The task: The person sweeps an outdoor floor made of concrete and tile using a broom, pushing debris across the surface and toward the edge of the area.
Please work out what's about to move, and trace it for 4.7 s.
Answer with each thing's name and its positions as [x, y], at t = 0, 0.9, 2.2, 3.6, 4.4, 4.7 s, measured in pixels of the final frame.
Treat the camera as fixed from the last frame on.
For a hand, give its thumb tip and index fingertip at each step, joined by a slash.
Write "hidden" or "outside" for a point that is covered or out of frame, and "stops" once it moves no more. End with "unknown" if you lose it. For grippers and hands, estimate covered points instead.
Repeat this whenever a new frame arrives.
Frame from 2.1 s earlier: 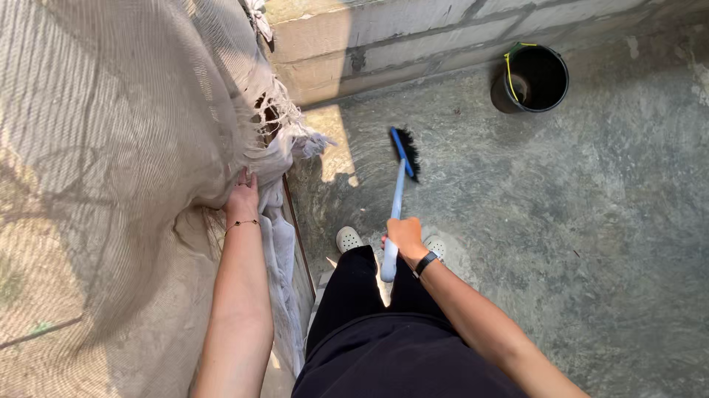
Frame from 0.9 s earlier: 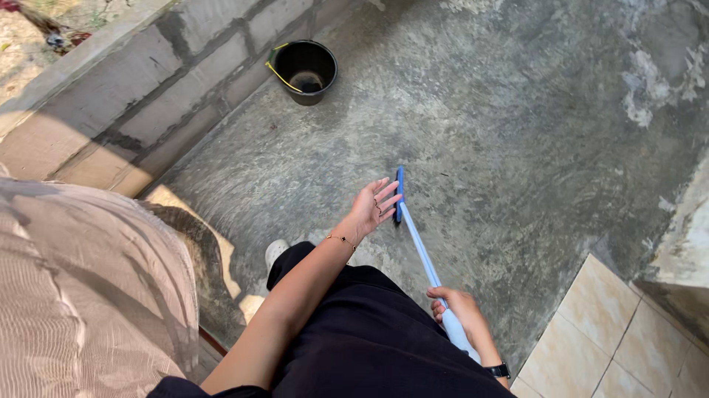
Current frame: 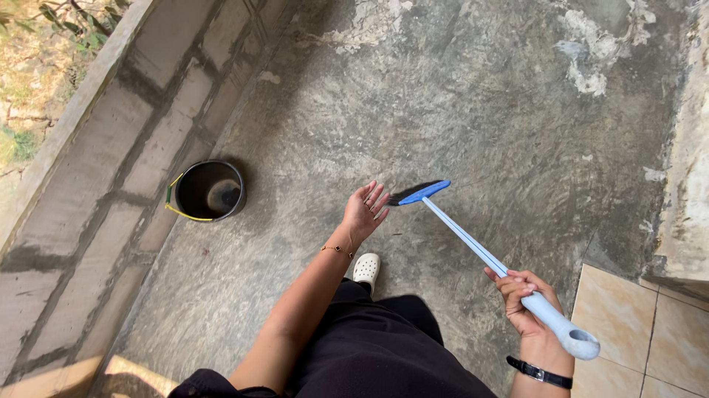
blue broom with black bristles: [465, 239] outside outside outside outside outside
left hand: [367, 187]/[376, 181] outside outside outside outside outside
right hand: [516, 270]/[486, 267] outside outside outside outside outside

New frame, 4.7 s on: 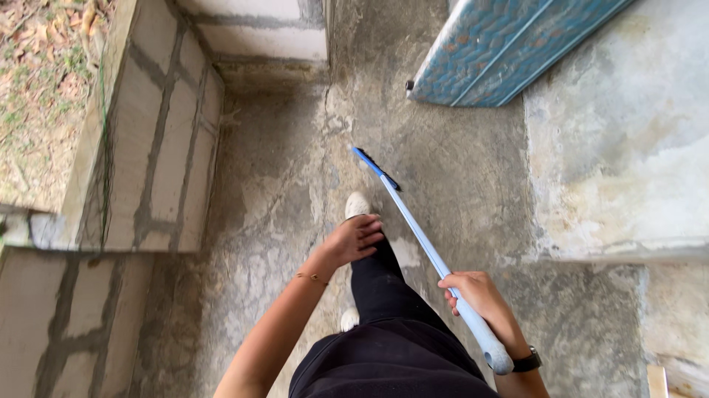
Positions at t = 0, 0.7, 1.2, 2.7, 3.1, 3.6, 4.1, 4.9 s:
blue broom with black bristles: [423, 241] outside outside outside outside outside outside outside
left hand: [367, 218]/[378, 220] [371, 4]/[376, 13] outside outside outside outside outside outside
right hand: [443, 284]/[443, 292] outside outside outside outside outside outside outside

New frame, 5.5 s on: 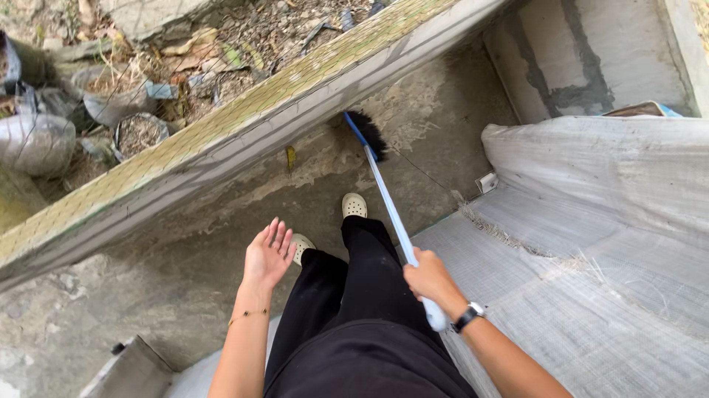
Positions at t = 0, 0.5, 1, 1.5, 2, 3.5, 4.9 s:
blue broom with black bristles: [392, 210] [473, 156] [341, 242] [438, 209] [290, 273] [334, 253] [155, 294]
small yellow leaf: [290, 159] [290, 159] [290, 159] [290, 159] [216, 213] [155, 257] [155, 257]
left hand: [267, 229]/[277, 220] [263, 237]/[273, 226] [239, 265]/[247, 254] [236, 267]/[246, 256] [228, 265]/[238, 253] [250, 251]/[256, 240] [182, 325]/[178, 322]
right hand: [414, 267]/[411, 252] [471, 198]/[477, 206] [374, 288]/[379, 282] [446, 259]/[451, 268] [336, 316]/[338, 308] [404, 296]/[400, 278] [201, 300]/[213, 300]

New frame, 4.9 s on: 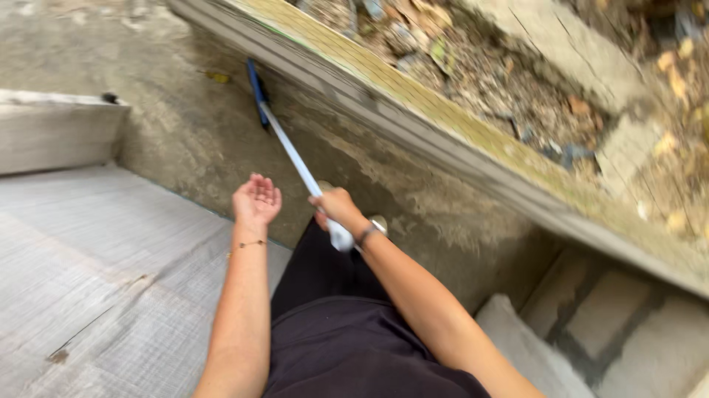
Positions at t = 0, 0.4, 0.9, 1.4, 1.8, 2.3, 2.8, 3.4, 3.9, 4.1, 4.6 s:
blue broom with black bristles: [292, 155] [270, 148] [186, 60] [127, 26] [270, 160] [317, 238] [151, 74] [148, 97] [129, 127] [67, 66] outside
small yellow leaf: [218, 77] [218, 77] [218, 77] [15, 45] hidden hidden hidden hidden hidden hidden hidden
left hand: [253, 182]/[254, 177] [237, 170]/[238, 165] [227, 179]/[226, 174] [268, 193]/[264, 188] [292, 246]/[285, 243] [295, 249]/[289, 246] [258, 211]/[254, 207] [223, 187]/[220, 182] [162, 188]/[158, 183] [143, 177]/[139, 170] [35, 86]/[31, 81]
right hand: [311, 197]/[318, 209] [279, 180]/[283, 190] [206, 64]/[209, 63] [198, 50]/[207, 54] [302, 79]/[318, 79] [317, 196]/[321, 190] [149, 6]/[164, 0] [189, 39]/[194, 41] [131, 71]/[148, 74] outside outside

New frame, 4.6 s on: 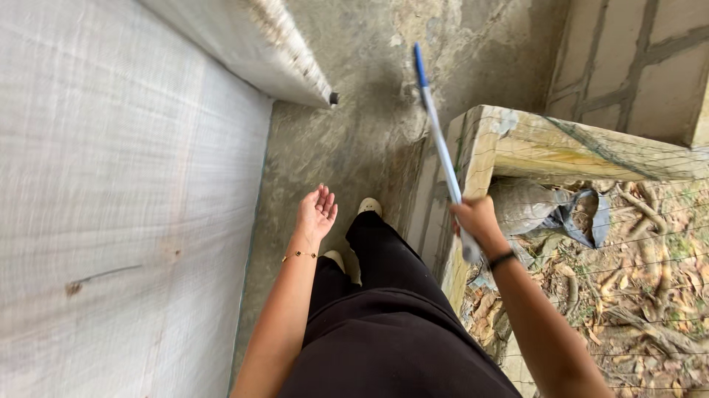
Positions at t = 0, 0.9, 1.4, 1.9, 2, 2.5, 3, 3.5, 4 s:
blue broom with black bristles: [442, 149] [481, 48] outside outside outside outside outside outside outside
left hand: [317, 192]/[320, 187] [381, 92]/[386, 90] [389, 1]/outside outside outside outside outside outside outside
right hand: [453, 209]/[453, 207] [489, 92]/[485, 100] [492, 34]/[493, 45] outside outside outside outside outside outside

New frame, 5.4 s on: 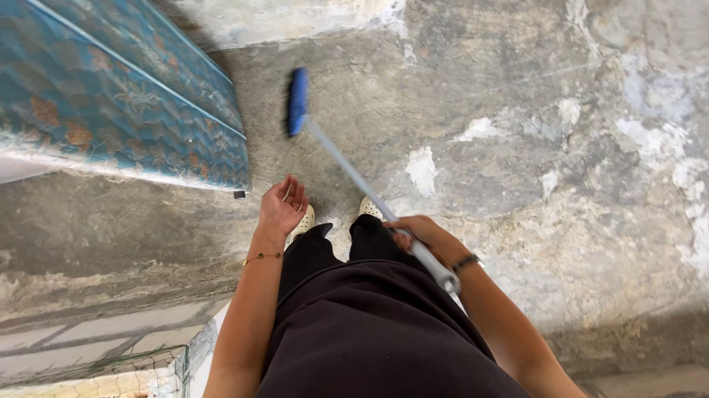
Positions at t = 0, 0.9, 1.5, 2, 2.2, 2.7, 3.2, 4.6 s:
blue broom with black bristles: [354, 177] [363, 219] [348, 206] [504, 248] [499, 231] [324, 155] [454, 142] [574, 83]
left hand: [284, 182]/[289, 176] [337, 183]/[347, 176] [294, 188]/[300, 180] [318, 187]/[327, 181] [323, 186]/[333, 180] [296, 155]/[301, 149] [291, 85]/[297, 78] [548, 14]/[555, 23]
right hand: [392, 224]/[386, 228] [383, 232]/[382, 239] [372, 225]/[374, 226] [497, 281]/[496, 286] [476, 269]/[475, 272] [349, 184]/[353, 184] [471, 185]/[472, 188] [547, 118]/[544, 126]

